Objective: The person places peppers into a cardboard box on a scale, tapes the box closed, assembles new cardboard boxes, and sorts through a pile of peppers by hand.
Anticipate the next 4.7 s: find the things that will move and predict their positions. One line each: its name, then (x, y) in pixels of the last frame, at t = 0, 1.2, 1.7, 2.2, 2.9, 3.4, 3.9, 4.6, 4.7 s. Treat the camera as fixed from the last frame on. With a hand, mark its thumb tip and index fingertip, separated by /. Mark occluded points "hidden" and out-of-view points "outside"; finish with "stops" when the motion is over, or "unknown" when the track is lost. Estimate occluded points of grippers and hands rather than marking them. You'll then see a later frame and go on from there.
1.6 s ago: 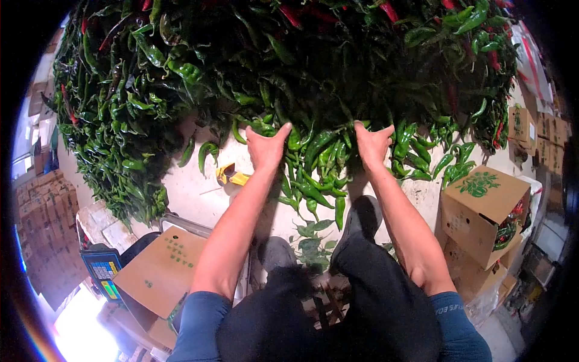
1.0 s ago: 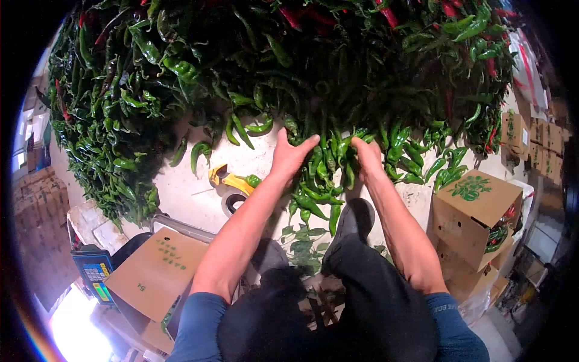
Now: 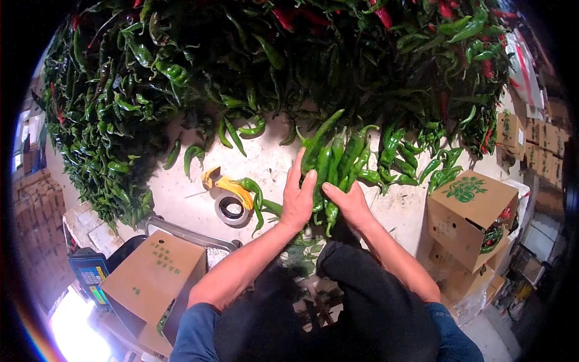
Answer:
large bunch of green peppers: (333, 163) hidden (148, 352) (142, 358) stops

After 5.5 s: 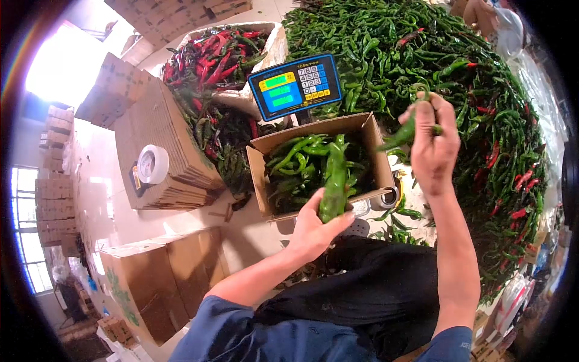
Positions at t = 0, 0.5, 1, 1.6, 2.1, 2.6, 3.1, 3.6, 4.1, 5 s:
small handful of long green peppers: (335, 181) (374, 155) (226, 137) (260, 138) (476, 148) hidden hidden hidden hidden hidden
single dark green pepper: (405, 132) (394, 155) (405, 147) (369, 163) (369, 163) (369, 163) (376, 145) (383, 122) hidden hidden
left hand: (353, 214)/(345, 194) (404, 179)/(392, 163) (269, 149)/(259, 131) (291, 160)/(286, 142) (418, 177)/(430, 149) (350, 196)/(359, 185) (321, 193)/(337, 178) (317, 199)/(322, 167) (324, 185)/(334, 175) (257, 190)/(254, 178)
right hand: (421, 104)/(416, 96) (399, 127)/(385, 137) (420, 93)/(416, 88) (390, 105)/(394, 119) (470, 130)/(472, 125) (455, 196)/(461, 181) (365, 178)/(361, 142) (389, 135)/(384, 114) (374, 159)/(374, 147) (382, 159)/(389, 158)

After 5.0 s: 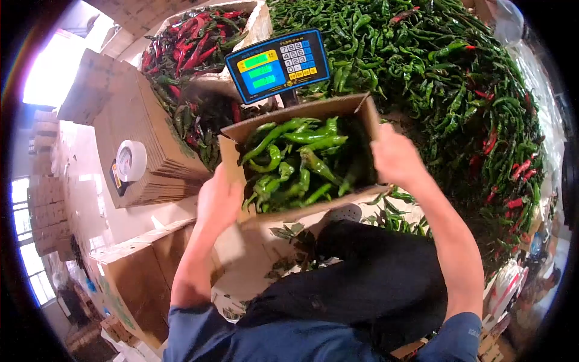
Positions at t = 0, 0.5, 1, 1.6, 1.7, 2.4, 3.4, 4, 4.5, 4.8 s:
large bunch of green peppers: (297, 163) (296, 164) (294, 164) (312, 166) (312, 166) (311, 163) (314, 159) (302, 151) (300, 148) (297, 150)
left hand: (237, 183)/(233, 170) (238, 180)/(234, 169) (236, 180)/(233, 167) (299, 178)/(302, 135) (311, 175)/(315, 134) (314, 165)/(321, 144) (324, 185)/(319, 144) (322, 195)/(316, 157) (326, 191)/(319, 143) (324, 195)/(329, 149)
right hand: (375, 145)/(384, 144) (368, 146)/(373, 143) (371, 142)/(378, 137) (365, 154)/(371, 130) (359, 156)/(365, 130) (348, 175)/(348, 129) (347, 185)/(335, 134) (341, 189)/(336, 141) (343, 178)/(333, 139) (346, 177)/(333, 139)

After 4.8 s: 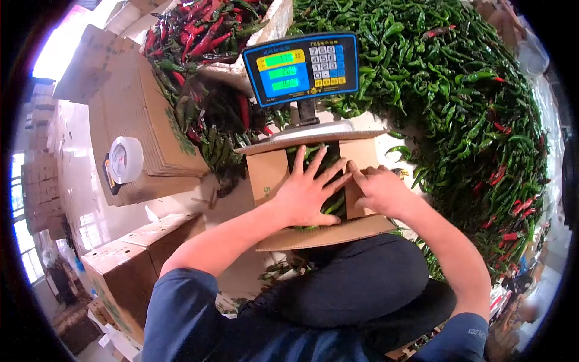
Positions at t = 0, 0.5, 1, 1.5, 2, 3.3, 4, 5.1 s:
cardboard box with green print: (317, 188) (319, 194) (319, 190) (311, 180) (306, 174) (305, 163) stops
yellow tape dispenser: (397, 186) (397, 186) (397, 186) (397, 186) (397, 186) (397, 186) (397, 186) (381, 183)
large bunch of green peppers: (318, 176) (326, 205) (331, 212) hidden hidden hidden hidden hidden
left hand: (338, 221)/(349, 173) (335, 225)/(339, 186) (332, 220)/(339, 182) (325, 203)/(336, 176) (328, 191)/(328, 156) (361, 158)/(350, 132) (373, 148)/(368, 134) (363, 153)/(362, 136)
right hand: (362, 204)/(354, 162) (355, 183)/(333, 160) (357, 203)/(347, 179) (345, 213)/(348, 170) (349, 177)/(366, 152) (378, 166)/(374, 154) (382, 165)/(381, 158) (387, 190)/(397, 168)

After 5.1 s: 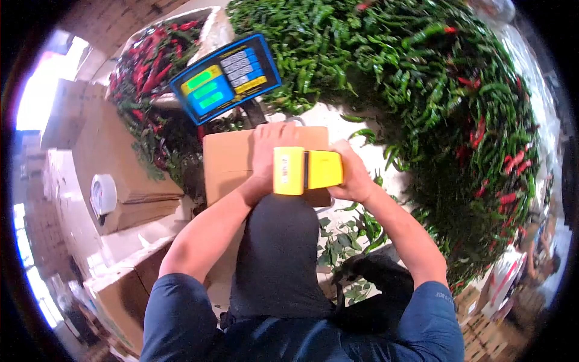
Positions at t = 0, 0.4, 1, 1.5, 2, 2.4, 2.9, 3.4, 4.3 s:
cardboard box with green print: (262, 169) (265, 160) (270, 157) (270, 157) (270, 157) (270, 157) (270, 157) (270, 157) (262, 162)
yellow tape dispenser: (308, 170) (294, 169) (297, 165) (291, 164) (287, 163) (265, 173) (240, 170) (237, 169) (235, 169)
left hand: (298, 144)/(293, 128) (290, 151)/(287, 132) (238, 158)/(258, 163) (246, 163)/(255, 155) (229, 157)/(235, 155) (169, 166)/(173, 170) (173, 170)/(175, 170) (172, 170)/(175, 170) (207, 155)/(230, 147)
right hand: (325, 176)/(325, 150) (313, 184)/(310, 155) (312, 182)/(312, 148) (310, 185)/(307, 146) (314, 176)/(310, 144) (301, 180)/(295, 155) (289, 173)/(278, 144) (286, 170)/(271, 143) (283, 171)/(272, 143)

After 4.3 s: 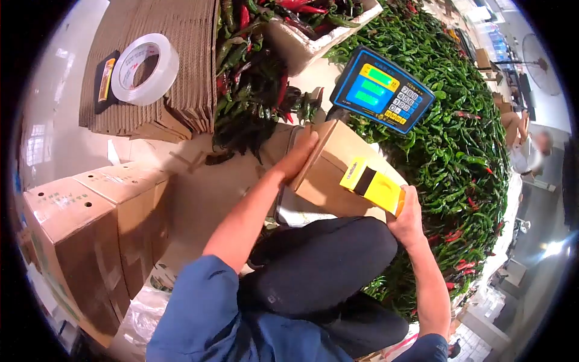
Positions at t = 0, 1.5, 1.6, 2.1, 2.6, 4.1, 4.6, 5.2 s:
cardboard box with green print: (339, 170) (355, 182) (355, 183) (349, 182) (389, 203) (365, 194) (369, 184) (384, 207)
yellow tape dispenser: (373, 186) (395, 209) (407, 217) (385, 215) (380, 207) (379, 192) (402, 222) (384, 212)
left hand: (314, 133)/(326, 139) (360, 196)/(390, 173) (364, 206)/(392, 177) (395, 228)/(411, 200) (391, 224)/(404, 204) (345, 142)/(334, 135) (354, 159)/(342, 149) (367, 170)/(367, 133)
right hand: (385, 205)/(400, 185) (416, 230)/(422, 213) (425, 236)/(429, 221) (386, 223)/(393, 215) (379, 213)/(388, 201) (380, 193)/(375, 184) (403, 231)/(403, 214) (385, 220)/(386, 206)

